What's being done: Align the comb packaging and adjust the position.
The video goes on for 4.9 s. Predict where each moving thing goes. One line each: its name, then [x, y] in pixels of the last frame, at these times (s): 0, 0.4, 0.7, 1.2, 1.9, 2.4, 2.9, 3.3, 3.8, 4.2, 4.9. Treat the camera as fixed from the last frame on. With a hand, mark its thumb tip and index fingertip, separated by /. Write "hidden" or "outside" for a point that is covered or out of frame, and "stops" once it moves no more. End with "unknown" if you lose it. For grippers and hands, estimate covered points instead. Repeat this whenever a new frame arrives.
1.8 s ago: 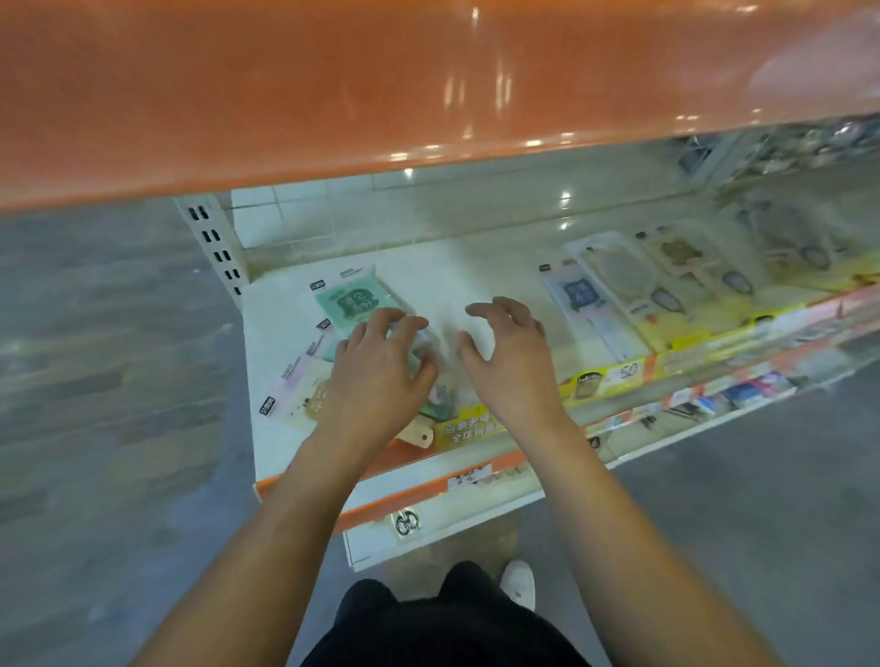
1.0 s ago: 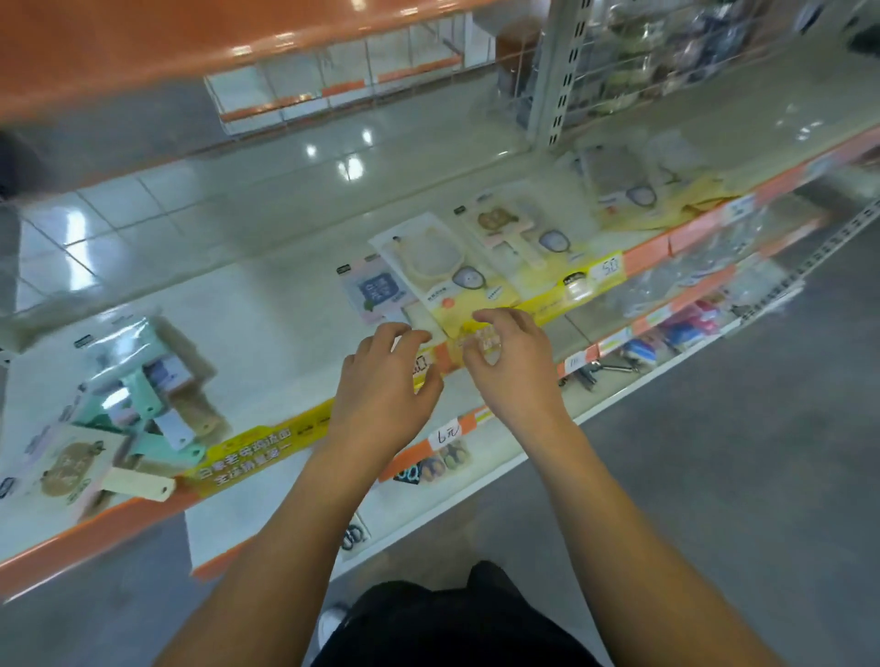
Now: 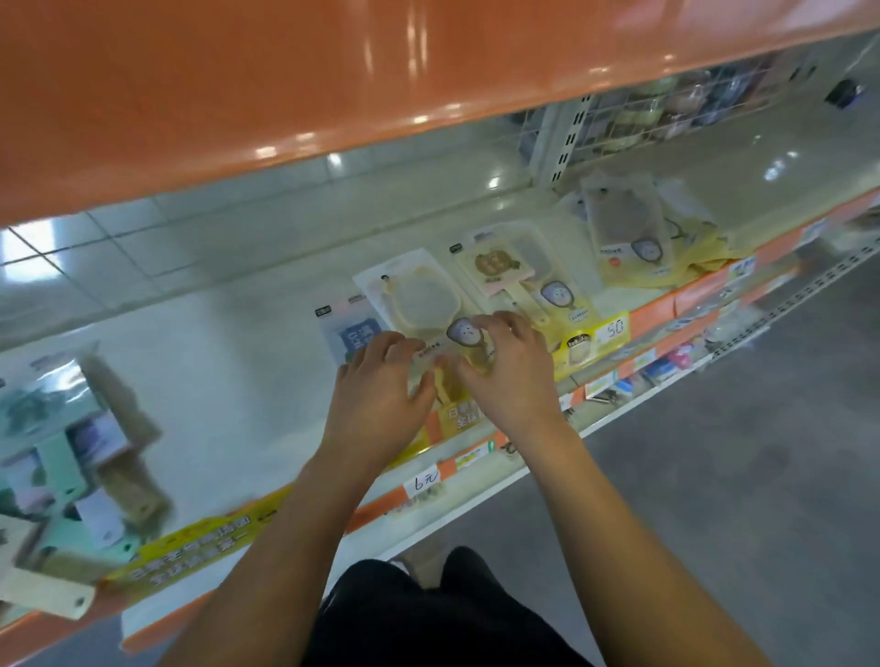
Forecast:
packaged yellow-rimmed oval hand mirror: [429, 319] [429, 319] [428, 316] [436, 314] [457, 301] [514, 297] [600, 281] [670, 241] [708, 219] [725, 218] [696, 214]
left hand: [428, 372]/[417, 346] [406, 351]/[393, 325] [401, 347]/[385, 322] [433, 345]/[405, 333] [445, 330]/[419, 317] [482, 318]/[465, 296] [567, 297]/[553, 276] [663, 261]/[641, 243] [706, 241]/[684, 227] [723, 225]/[706, 212] [702, 223]/[681, 208]
right hand: [447, 354]/[471, 323] [412, 350]/[436, 301] [402, 354]/[425, 298] [433, 342]/[436, 300] [469, 321]/[468, 306] [516, 318]/[514, 302] [602, 289]/[598, 278] [687, 247]/[677, 241] [721, 224]/[711, 219] [735, 220]/[730, 213] [694, 219]/[702, 208]

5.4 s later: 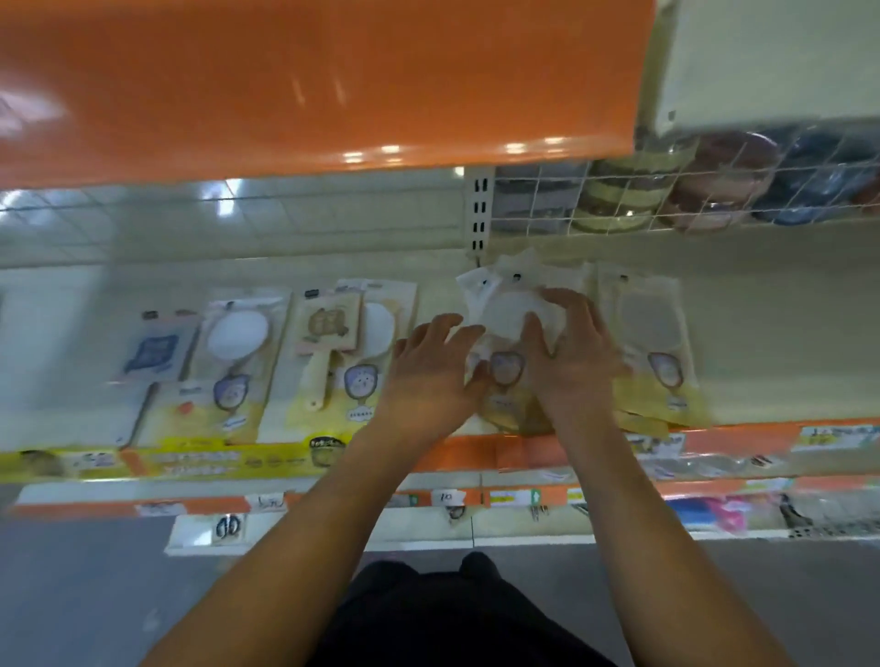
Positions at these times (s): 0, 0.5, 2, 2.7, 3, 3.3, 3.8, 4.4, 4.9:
packaged blue square hand mirror: [155, 352] [155, 352] [147, 351] [135, 351] [107, 351] [102, 352] [72, 338] outside outside
left hand: [485, 365]/[477, 329] [282, 380]/[283, 350] [19, 436]/[13, 413] [11, 421]/[6, 396] outside outside outside outside outside
right hand: [533, 317]/[545, 299] [325, 342]/[336, 320] [86, 397]/[113, 363] [70, 388]/[99, 357] [38, 389]/[69, 359] [45, 383]/[59, 360] [12, 373]/[29, 338] outside outside

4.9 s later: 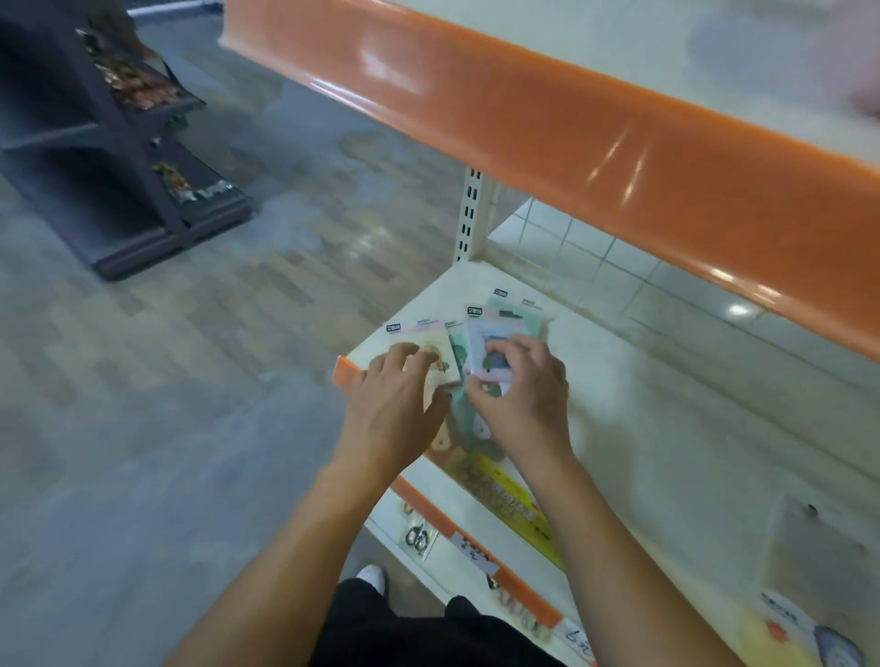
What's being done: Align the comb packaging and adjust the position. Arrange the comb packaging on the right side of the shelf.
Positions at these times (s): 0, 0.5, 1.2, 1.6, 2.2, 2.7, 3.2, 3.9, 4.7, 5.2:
packaged blue square hand mirror: [496, 351] [454, 331] stops
packaged pink-rimmed round hand mirror: [820, 598] [820, 598] [820, 598] [820, 598] [820, 598] [820, 598] [820, 598] [820, 598] [803, 577] [808, 583]
left hand: [441, 389]/[432, 360] [399, 343]/[397, 320] [405, 346]/[408, 321] [431, 364]/[434, 339] [553, 492]/[564, 451] outside outside [755, 586]/[756, 547] [759, 546]/[759, 505] [730, 540]/[734, 504]
right hand: [472, 378]/[486, 352] [424, 354]/[443, 330] [428, 361]/[440, 340] [444, 363]/[470, 351] [580, 500]/[614, 472] outside outside [781, 607]/[845, 591] [760, 581]/[799, 556] [754, 575]/[818, 564]

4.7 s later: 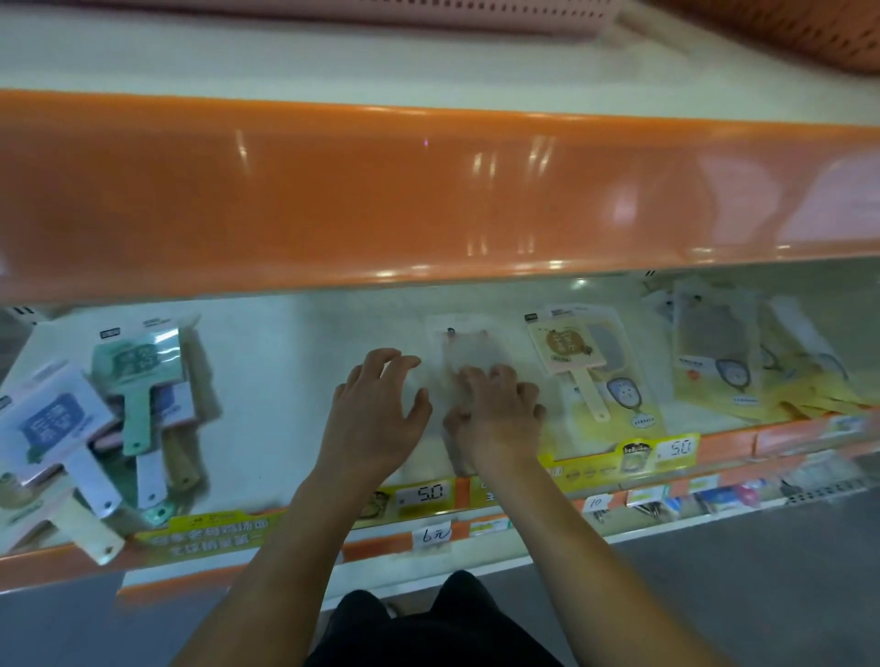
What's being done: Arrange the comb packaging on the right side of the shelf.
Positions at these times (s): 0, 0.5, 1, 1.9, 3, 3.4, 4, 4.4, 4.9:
packaged pink-rimmed round hand mirror: [477, 380] [482, 380] [478, 379] [607, 389] [826, 437] [777, 385] [761, 342] [737, 342] [735, 341]
left hand: [422, 392]/[413, 361] [404, 404]/[397, 375] [393, 405]/[387, 375] [573, 433]/[555, 403] [830, 474]/[814, 443] [774, 414]/[749, 389] [759, 366]/[743, 343] [764, 358]/[744, 335] [779, 369]/[730, 349]
right hand: [452, 407]/[464, 370] [447, 407]/[476, 366] [462, 403]/[470, 369] [610, 427]/[607, 392] [855, 474]/[866, 444] [804, 418]/[800, 394] [783, 359]/[779, 346] [759, 363]/[761, 337] [755, 355]/[748, 322]

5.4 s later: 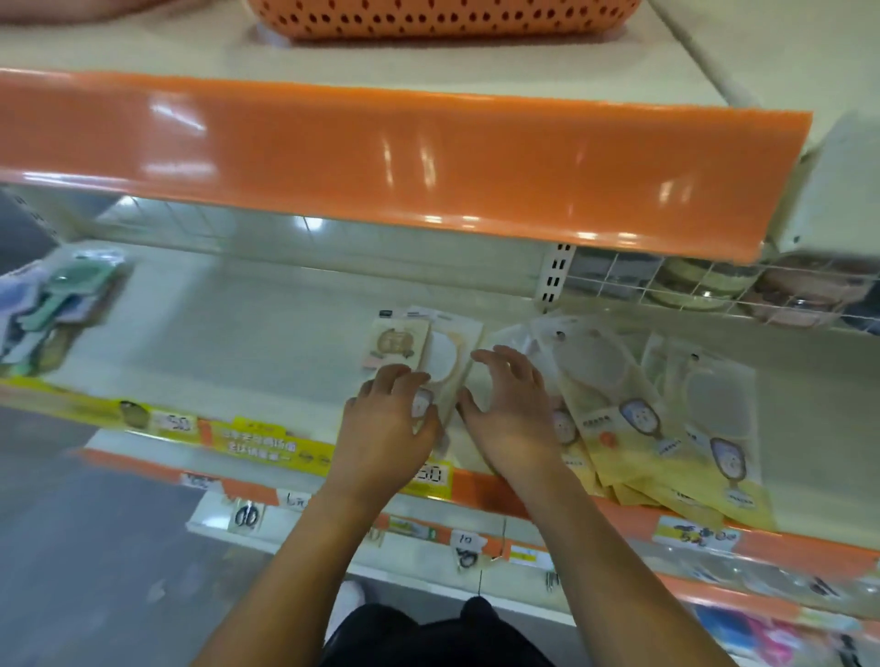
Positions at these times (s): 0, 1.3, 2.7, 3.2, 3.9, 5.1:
packaged cream square hand mirror: [395, 344] [398, 344] [302, 353] [144, 375] outside [40, 292]
left hand: [432, 409]/[422, 387] [285, 355]/[294, 330] [243, 412]/[232, 389] [77, 445]/[67, 421] outside outside
right hand: [461, 388]/[474, 350] [340, 360]/[370, 333] [273, 389]/[284, 355] [103, 421]/[112, 384] outside outside

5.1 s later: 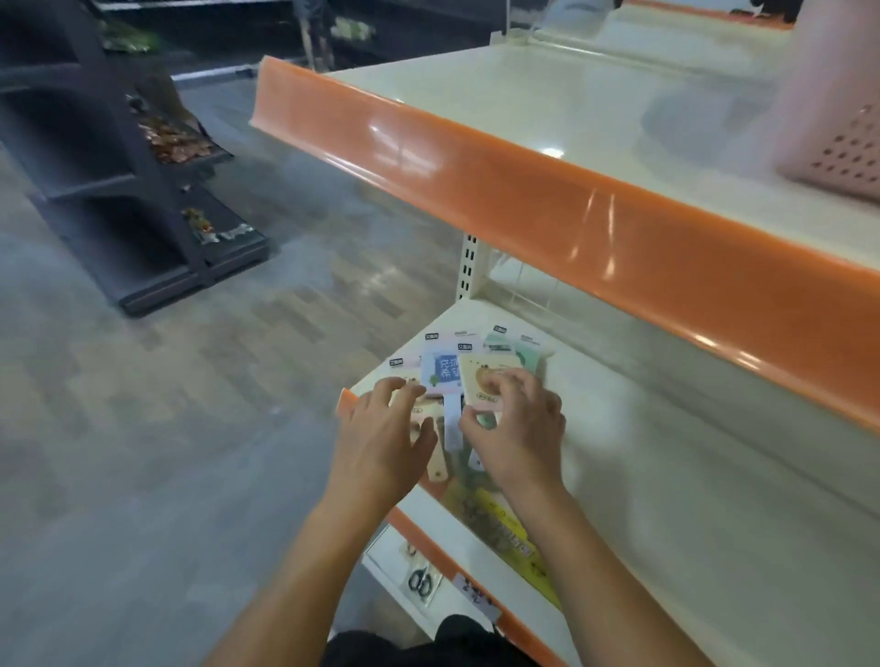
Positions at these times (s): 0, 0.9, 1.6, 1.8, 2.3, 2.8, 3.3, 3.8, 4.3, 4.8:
packaged cream square hand mirror: [491, 378] [524, 371] stops
left hand: [426, 422]/[419, 398] [437, 379]/[441, 356] [475, 438]/[495, 411] [519, 478]/[538, 448] outside/[696, 636] outside outside outside outside outside
right hand: [469, 409]/[482, 380] [490, 374]/[512, 359] [513, 455]/[544, 445] [558, 503]/[594, 492] outside outside outside outside outside outside

